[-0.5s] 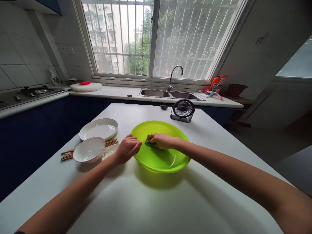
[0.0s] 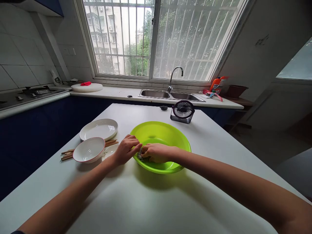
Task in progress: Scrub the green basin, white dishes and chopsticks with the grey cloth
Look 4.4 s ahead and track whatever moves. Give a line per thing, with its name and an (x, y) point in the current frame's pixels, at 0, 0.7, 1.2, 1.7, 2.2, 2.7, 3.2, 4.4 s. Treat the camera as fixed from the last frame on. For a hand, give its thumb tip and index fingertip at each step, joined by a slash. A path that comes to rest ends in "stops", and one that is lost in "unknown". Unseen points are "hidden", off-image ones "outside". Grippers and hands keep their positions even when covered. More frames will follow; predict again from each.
grey cloth: (143, 155) (155, 142) (147, 154) (158, 144) (157, 145) (165, 155) (152, 167) (165, 157)
left hand: (142, 145)/(137, 153) (146, 178)/(133, 165) (147, 177)/(135, 163) (150, 180)/(135, 165) (153, 187)/(137, 168) (151, 180)/(134, 164) (153, 182)/(139, 166) (151, 178)/(134, 164)
right hand: (149, 158)/(141, 159) (160, 145)/(156, 146) (149, 160)/(142, 159) (159, 150)/(156, 151) (159, 146)/(154, 147) (167, 157)/(157, 150) (150, 167)/(141, 168) (165, 161)/(162, 157)

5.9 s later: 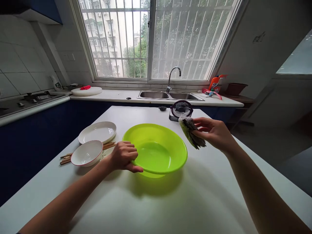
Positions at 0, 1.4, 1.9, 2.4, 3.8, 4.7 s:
green plastic basin: (155, 150) (148, 133) (147, 125) (145, 126) (140, 130) (149, 131)
grey cloth: (192, 132) (201, 156) stops
left hand: (143, 172)/(128, 162) (137, 124)/(132, 128) (128, 119)/(129, 129) (127, 127)/(132, 131) (132, 143)/(140, 140) (132, 144)/(138, 137)
right hand: (189, 131)/(188, 124) (168, 139)/(169, 142) (158, 130)/(161, 122) (148, 131)/(156, 114) (148, 125)/(146, 113) (165, 149)/(155, 146)

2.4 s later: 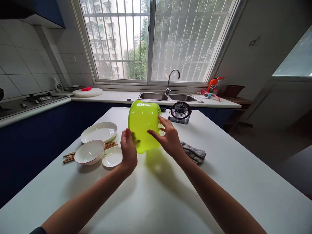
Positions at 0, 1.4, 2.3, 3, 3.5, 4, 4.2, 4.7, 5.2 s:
green plastic basin: (145, 125) (141, 130) (149, 131) (151, 131) (146, 132) (146, 132) (146, 132) (146, 135) (141, 135)
grey cloth: (194, 153) (194, 153) (194, 153) (194, 153) (183, 148) (182, 146) (181, 137) (150, 125) (148, 127)
left hand: (129, 126)/(133, 131) (133, 142)/(140, 138) (133, 143)/(138, 136) (132, 144)/(134, 143) (134, 145)/(134, 145) (134, 146)/(135, 146) (134, 145)/(135, 145) (135, 148)/(134, 149) (136, 150)/(135, 150)
right hand: (147, 130)/(155, 114) (148, 125)/(146, 114) (163, 148)/(154, 144) (168, 146)/(163, 140) (179, 153)/(177, 146) (186, 147)/(180, 145) (183, 140)/(177, 136) (156, 131)/(148, 122) (154, 136)/(145, 128)

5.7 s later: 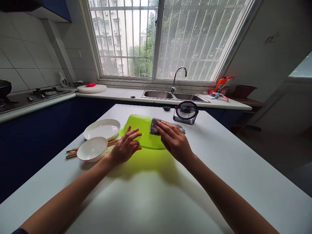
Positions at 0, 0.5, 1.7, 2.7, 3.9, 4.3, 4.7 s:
green plastic basin: (146, 132) (146, 130) (154, 132) (156, 131) (156, 130) (155, 128) (154, 127)
grey cloth: (161, 127) (160, 137) (164, 135) (170, 126) (172, 124) (169, 132) (176, 126)
left hand: (140, 146)/(140, 146) (139, 143)/(139, 144) (144, 144)/(144, 144) (140, 141)/(141, 142) (138, 140)/(137, 140) (136, 137)/(134, 138) (135, 136)/(132, 136)
right hand: (161, 136)/(152, 126) (156, 149)/(149, 137) (157, 147)/(152, 135) (170, 134)/(165, 127) (173, 133)/(167, 123) (167, 145)/(162, 133) (175, 139)/(174, 123)

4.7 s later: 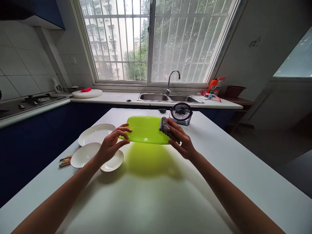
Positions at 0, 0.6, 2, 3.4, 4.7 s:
grey cloth: (167, 129) (158, 136) (156, 133) (156, 131) (161, 132)
left hand: (129, 140)/(127, 140) (128, 140)/(125, 139) (135, 149)/(139, 147) (126, 137)/(127, 135) (124, 139)/(124, 135)
right hand: (169, 141)/(167, 125) (160, 146)/(155, 137) (159, 147)/(151, 132) (162, 147)/(155, 128) (164, 148)/(161, 130)

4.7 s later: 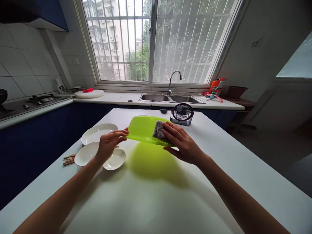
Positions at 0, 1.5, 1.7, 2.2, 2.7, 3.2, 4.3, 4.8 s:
green plastic basin: (150, 131) (152, 136) (153, 137) (151, 133) (153, 135) (153, 134) (151, 134) (149, 134)
grey cloth: (162, 132) (162, 129) (158, 134) (159, 140) (164, 127) (156, 140) stops
left hand: (127, 138)/(126, 134) (137, 149)/(143, 148) (139, 150)/(145, 149) (134, 144)/(138, 141) (134, 146)/(137, 143) (132, 142)/(133, 141) (128, 140)/(127, 139) (129, 142)/(130, 136)
right hand: (165, 147)/(163, 129) (168, 139)/(161, 126) (162, 144)/(153, 135) (165, 147)/(156, 140) (170, 136)/(164, 125) (163, 148)/(153, 141) (161, 152)/(156, 140) (160, 150)/(156, 141)

